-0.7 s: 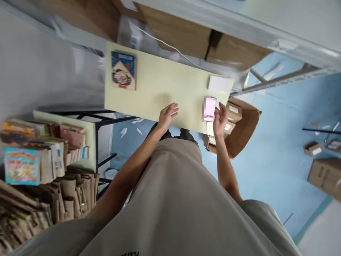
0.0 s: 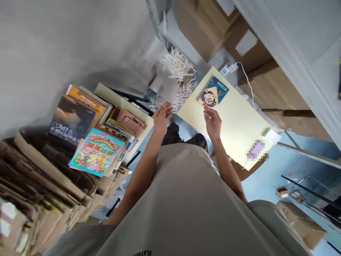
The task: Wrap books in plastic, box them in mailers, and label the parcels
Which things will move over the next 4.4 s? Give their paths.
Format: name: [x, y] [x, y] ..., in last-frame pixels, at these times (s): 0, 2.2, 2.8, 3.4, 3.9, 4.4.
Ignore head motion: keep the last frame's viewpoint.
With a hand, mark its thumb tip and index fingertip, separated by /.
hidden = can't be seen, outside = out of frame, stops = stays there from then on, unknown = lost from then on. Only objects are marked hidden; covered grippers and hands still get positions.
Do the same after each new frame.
translucent plastic wrapping sheet: [167, 84] [151, 75] [163, 37] [226, 109] [229, 126] [217, 124]
left hand: [166, 104]/[169, 104] [162, 88]/[159, 88] [168, 79]/[163, 75] [231, 134]/[235, 136] [228, 143]/[232, 144] [209, 127]/[209, 112]

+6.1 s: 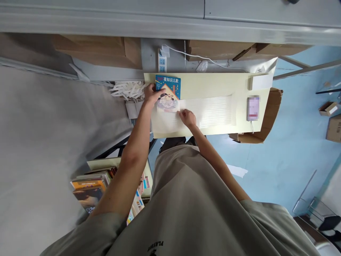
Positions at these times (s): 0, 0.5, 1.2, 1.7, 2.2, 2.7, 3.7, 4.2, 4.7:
blue children's book: [176, 87] [190, 73] [208, 112] [207, 111] [208, 107] [207, 110] [208, 113] [199, 114] [184, 114]
translucent plastic wrapping sheet: [194, 115] [196, 116] [190, 115] [190, 114] [188, 113] [191, 111] [200, 112] [197, 112] [181, 113]
right hand: [178, 111]/[181, 116] [188, 109]/[186, 111] [219, 115]/[217, 117] [232, 114]/[232, 118] [204, 118]/[202, 119] [212, 107]/[214, 109] [210, 108]/[210, 105] [195, 101]/[199, 98] [176, 102]/[181, 100]

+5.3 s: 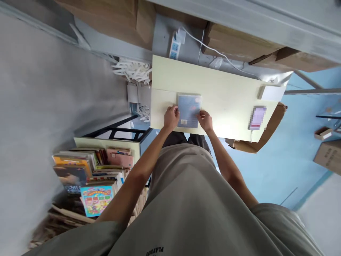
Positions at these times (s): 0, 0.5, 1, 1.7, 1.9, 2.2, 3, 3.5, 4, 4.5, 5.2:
blue children's book: [189, 111] [187, 109] [211, 109] [216, 111] stops
translucent plastic wrapping sheet: [186, 111] [185, 108] [210, 109] [216, 112] stops
yellow and black utility knife: hidden hidden outside outside outside [268, 36] [206, 101] [203, 100] [201, 124] [224, 120] outside
left hand: [177, 112]/[179, 108] [181, 106]/[177, 103] [206, 109]/[202, 104] [271, 42]/[276, 27] [216, 85]/[219, 77] [200, 109]/[201, 100] [194, 105]/[199, 95] [195, 103]/[200, 95] [194, 105]/[200, 94] [197, 107]/[201, 92] [273, 80]/[334, 8]
right hand: [196, 115]/[198, 113] [194, 113]/[198, 112] [219, 110]/[221, 111] outside outside [307, 93]/[310, 66] [205, 112]/[210, 103] [201, 105]/[202, 100] [206, 134]/[203, 123] [225, 133]/[231, 124] outside

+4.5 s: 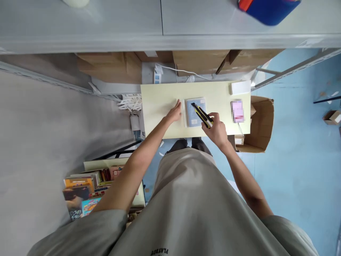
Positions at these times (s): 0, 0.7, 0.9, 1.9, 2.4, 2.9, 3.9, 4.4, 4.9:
blue children's book: [196, 112] [196, 112] [196, 112] [194, 110] [220, 94] [215, 88] [198, 103] [170, 106] [162, 102]
translucent plastic wrapping sheet: [195, 112] [195, 112] [195, 112] [195, 110] [220, 95] [216, 88] [198, 103] [170, 106] [161, 102]
yellow and black utility knife: [202, 115] outside outside outside stops
left hand: [181, 114]/[182, 102] [197, 66]/[191, 23] [187, 88]/[181, 70] [192, 115]/[190, 115] [208, 102]/[206, 101] [208, 104]/[208, 96] [188, 104]/[181, 97] [175, 115]/[172, 105] [154, 107]/[154, 101]
right hand: [202, 124]/[206, 115] outside/[203, 2] [200, 5]/outside [195, 113]/[200, 113] [232, 100]/[222, 99] [222, 95]/[216, 90] [218, 92]/[207, 97] [170, 104]/[169, 104] [162, 119]/[161, 112]

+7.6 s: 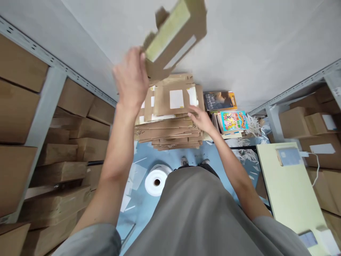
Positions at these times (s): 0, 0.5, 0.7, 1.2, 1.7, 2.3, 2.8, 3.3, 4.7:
brown cardboard mailer box: [214, 119] [272, 155] [275, 181] [287, 187] [283, 187] [285, 188] [284, 186] [281, 186] [279, 183]
right hand: [189, 113]/[187, 106] [297, 169]/[312, 163] [313, 206]/[304, 213] [335, 223]/[317, 221] [320, 210]/[307, 207] outside/[319, 212] outside/[322, 215] [333, 217]/[327, 214] outside

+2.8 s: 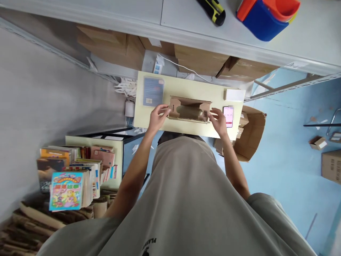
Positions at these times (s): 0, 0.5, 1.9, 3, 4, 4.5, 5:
brown cardboard mailer box: [190, 110] [190, 112] [187, 110] [187, 110] [201, 114] [207, 116] [208, 116]
orange and blue tape dispenser: [267, 17] [267, 17] [266, 15] [193, 103] [176, 117] [185, 112] [187, 114]
left hand: [171, 112]/[168, 107] [175, 113]/[172, 99] [222, 54]/[223, 47] [183, 119]/[185, 118] [161, 110]/[164, 115] [174, 109]/[172, 113] [177, 112]/[174, 110]
right hand: [208, 113]/[209, 110] [205, 113]/[209, 104] [252, 47]/[262, 25] [185, 115]/[189, 111] [163, 120]/[185, 123] [170, 116]/[192, 117] [175, 117]/[193, 119]

